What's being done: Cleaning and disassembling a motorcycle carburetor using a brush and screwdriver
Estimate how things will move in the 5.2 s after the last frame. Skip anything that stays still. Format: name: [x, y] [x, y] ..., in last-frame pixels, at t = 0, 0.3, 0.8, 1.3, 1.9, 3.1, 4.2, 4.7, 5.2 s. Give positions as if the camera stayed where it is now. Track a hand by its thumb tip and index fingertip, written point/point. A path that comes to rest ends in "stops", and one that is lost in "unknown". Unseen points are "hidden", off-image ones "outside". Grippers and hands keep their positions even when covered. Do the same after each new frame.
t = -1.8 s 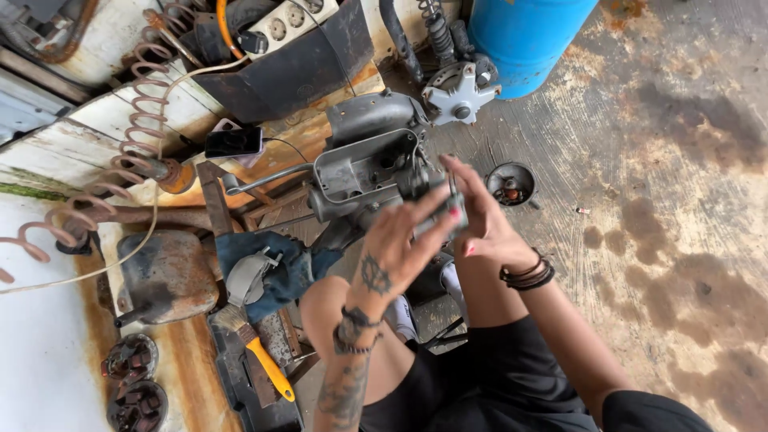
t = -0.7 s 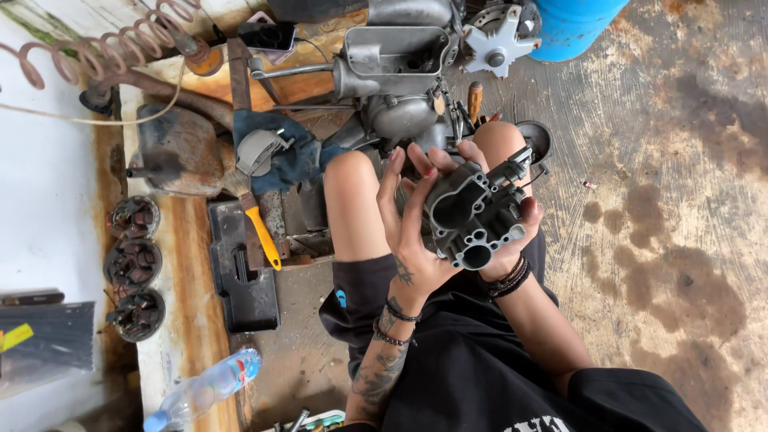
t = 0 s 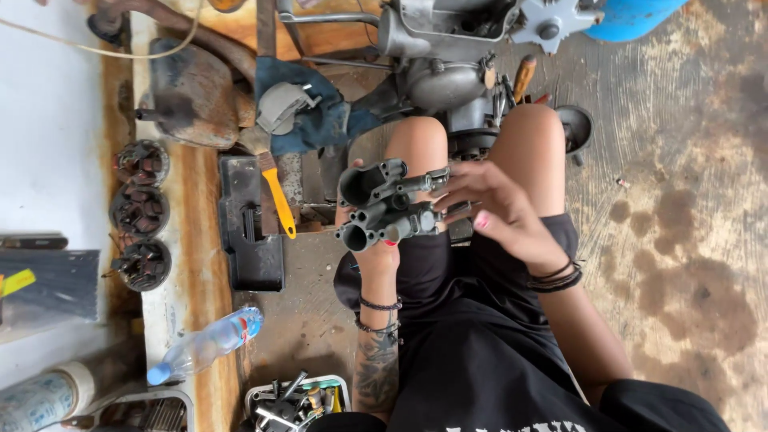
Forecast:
grey metal carburetor body: [386, 206] [420, 196] [446, 170] [384, 162] [190, 295] [454, 30] [418, 39] [414, 40] [405, 28]
paintbrush with yellow handle: [272, 180] [272, 180] [272, 180] [272, 180] [272, 180] [616, 39] [587, 34] [503, 81] [493, 78]
left hand: [427, 219]/[361, 155] [441, 220]/[356, 139] [473, 221]/[435, 105] [412, 209]/[375, 116] [223, 354]/[180, 256] [444, 74]/outside [386, 73]/[426, 0] [374, 60]/outside [397, 37]/outside
right hand: [480, 221]/[453, 170] [460, 195]/[449, 185] [476, 201]/[487, 168] [546, 142]/[541, 138] [264, 237]/[268, 185] [748, 27]/[682, 29] [649, 12]/[620, 18] [523, 113]/[507, 102] [517, 109]/[497, 94]

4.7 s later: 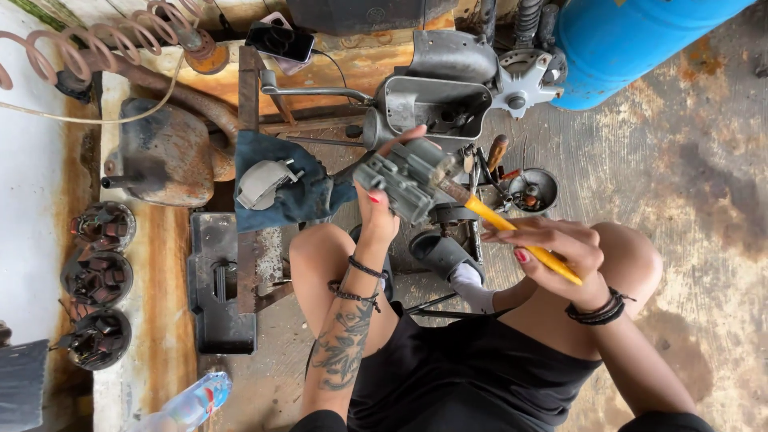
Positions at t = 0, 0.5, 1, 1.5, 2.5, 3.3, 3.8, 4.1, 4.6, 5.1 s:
grey metal carburetor body: [408, 178] [400, 173] [402, 169] [402, 163] [420, 173] [395, 162] [396, 166] [404, 160] [379, 168] [392, 169]
paintbrush with yellow handle: [492, 217] [481, 207] [496, 188] [493, 202] [516, 200] [465, 233] [464, 237] [472, 230] [532, 218] [463, 236]
left hand: [369, 201]/[421, 134] [394, 188]/[409, 126] [401, 161]/[420, 144] [401, 152]/[420, 149] [425, 172]/[426, 129] [350, 148]/[397, 120] [346, 153]/[400, 124] [374, 141]/[391, 127] [328, 146]/[395, 127] [346, 151]/[406, 131]
right hand: [512, 251]/[497, 238] [505, 240]/[485, 222] [536, 218]/[509, 193] [532, 217]/[495, 206] [548, 219]/[524, 201] [489, 258]/[472, 247] [490, 261]/[466, 249] [494, 257]/[473, 246] [561, 239]/[543, 228] [489, 259]/[467, 241]

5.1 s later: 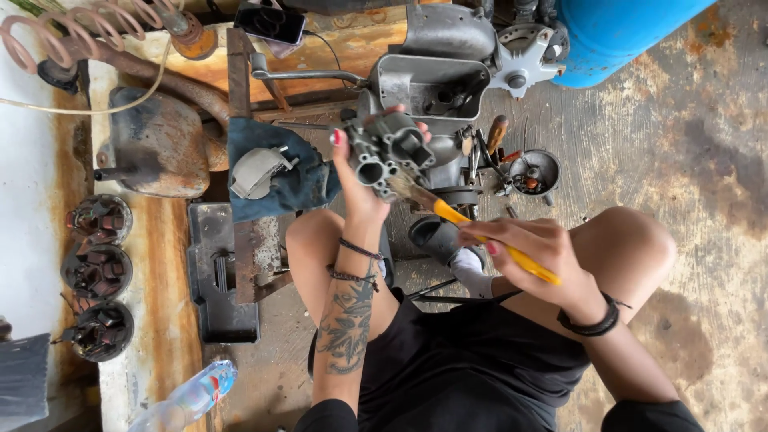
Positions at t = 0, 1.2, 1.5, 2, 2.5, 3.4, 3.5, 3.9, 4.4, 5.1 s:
grey metal carburetor body: [388, 152] [405, 151] [423, 161] [428, 168] [432, 181] [434, 177] [431, 172] [433, 181] [427, 175] [442, 180]
paintbrush with yellow handle: [461, 221] [512, 184] [596, 171] [580, 178] [550, 209] [520, 220] [527, 214] [531, 200] [514, 218] [563, 198]
left hand: [339, 134]/[401, 112] [390, 131]/[422, 113] [421, 197]/[422, 117] [437, 213]/[425, 124] [456, 233]/[436, 137] [454, 224]/[436, 133] [450, 219]/[431, 128] [446, 232]/[426, 134] [450, 227]/[423, 136] [466, 226]/[439, 139]
right hand: [488, 243]/[465, 225] [553, 206]/[536, 187] [715, 164]/[664, 167] [632, 141]/[595, 170] [609, 249]/[587, 241] [550, 266]/[533, 245] [546, 250]/[541, 236] [522, 223]/[541, 221] [537, 258]/[534, 251] [590, 229]/[567, 220]

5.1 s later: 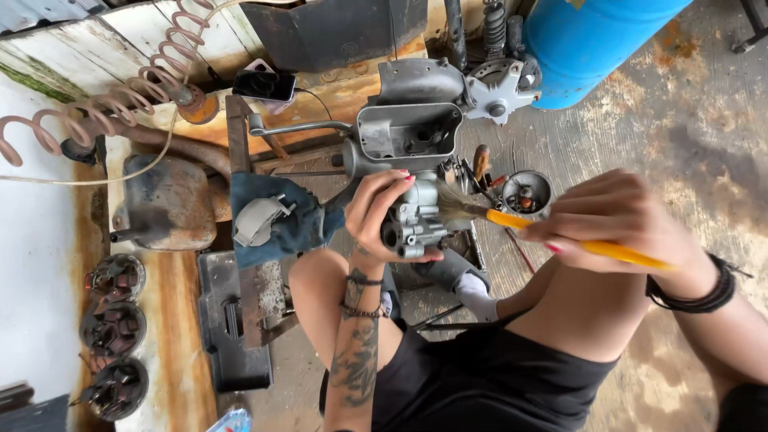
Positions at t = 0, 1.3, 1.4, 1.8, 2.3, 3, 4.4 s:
grey metal carburetor body: [416, 217] [375, 196] [372, 195] [390, 208] [386, 196] [384, 190] [387, 189]
paintbrush with yellow handle: [522, 223] [516, 209] [519, 216] [471, 209] [466, 211] [510, 215] [472, 237]
left hand: [443, 257]/[411, 181] [308, 200]/[375, 152] [309, 195]/[374, 150] [353, 185]/[385, 161] [339, 173]/[376, 156] [327, 167]/[374, 158] [338, 182]/[358, 163]
right hand: [548, 250]/[532, 242] [557, 212]/[534, 220] [585, 229]/[552, 232] [495, 220]/[475, 220] [481, 249]/[470, 234] [546, 234]/[519, 226] [505, 238]/[489, 258]

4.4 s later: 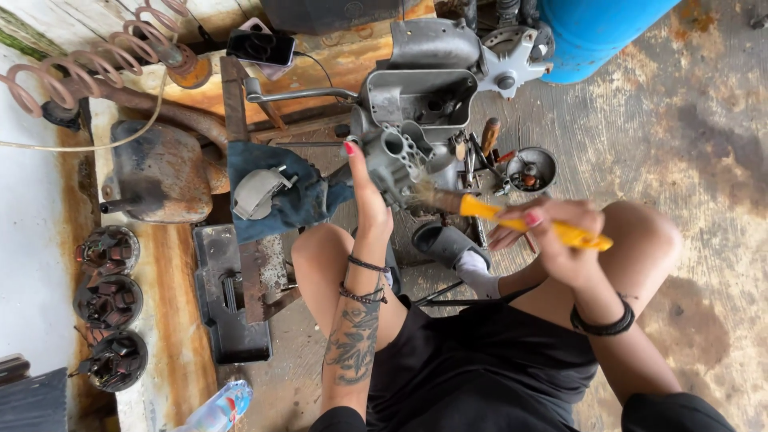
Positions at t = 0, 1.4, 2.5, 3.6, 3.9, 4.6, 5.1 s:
grey metal carburetor body: [397, 160] [363, 147] [359, 148] [403, 157] [394, 142] [390, 140] [374, 141]
paintbrush with yellow handle: [492, 212] [467, 198] [495, 188] [545, 151] [493, 177] [531, 135] [461, 211]
left hand: [347, 151]/[365, 131] [320, 155]/[357, 132] [317, 149]/[367, 113] [383, 158]/[392, 128] [401, 152]/[365, 114] [353, 152]/[352, 148] [333, 143]/[375, 112]
right hand: [529, 214]/[508, 235] [496, 258]/[474, 226] [511, 215]/[508, 199] [592, 176]/[569, 144] [521, 187]/[527, 184] [565, 148]/[552, 137] [498, 222]/[475, 216]

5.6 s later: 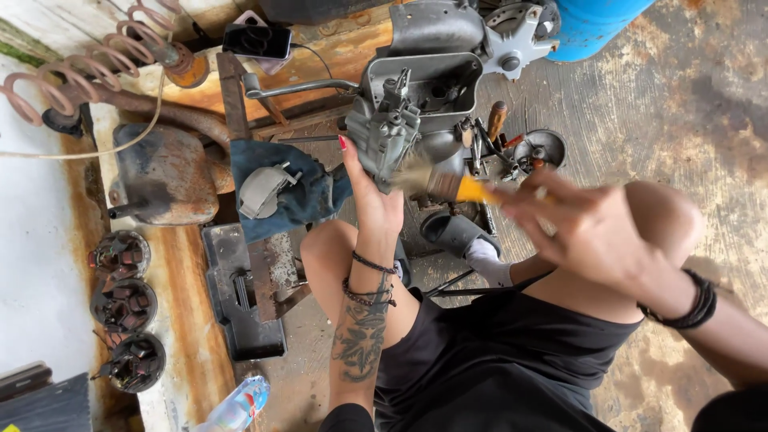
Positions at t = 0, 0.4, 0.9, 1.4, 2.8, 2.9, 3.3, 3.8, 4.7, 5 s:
grey metal carburetor body: [384, 136] [379, 130] [368, 133] [372, 133] [371, 136] [373, 137] [375, 135] [379, 139] [397, 153] [396, 139]
paintbrush with yellow handle: [472, 191] [460, 201] [513, 161] [534, 119] [541, 151] [530, 150] [481, 194] [505, 199] [524, 175] [513, 201]
left hand: [345, 144]/[378, 121] [339, 143]/[374, 119] [338, 145]/[380, 108] [338, 143]/[379, 105] [340, 148]/[391, 108] [342, 149]/[396, 109] [345, 151]/[407, 103] [340, 150]/[414, 106] [357, 147]/[398, 114] [359, 143]/[369, 107]
right hand: [515, 203]/[494, 193] [501, 223]/[478, 204] [546, 185]/[541, 166] [556, 149]/[559, 124] [586, 172]/[562, 151] [565, 175]/[549, 153] [507, 219]/[492, 199] [544, 222]/[518, 195] [557, 210]/[553, 183] [546, 230]/[539, 211]

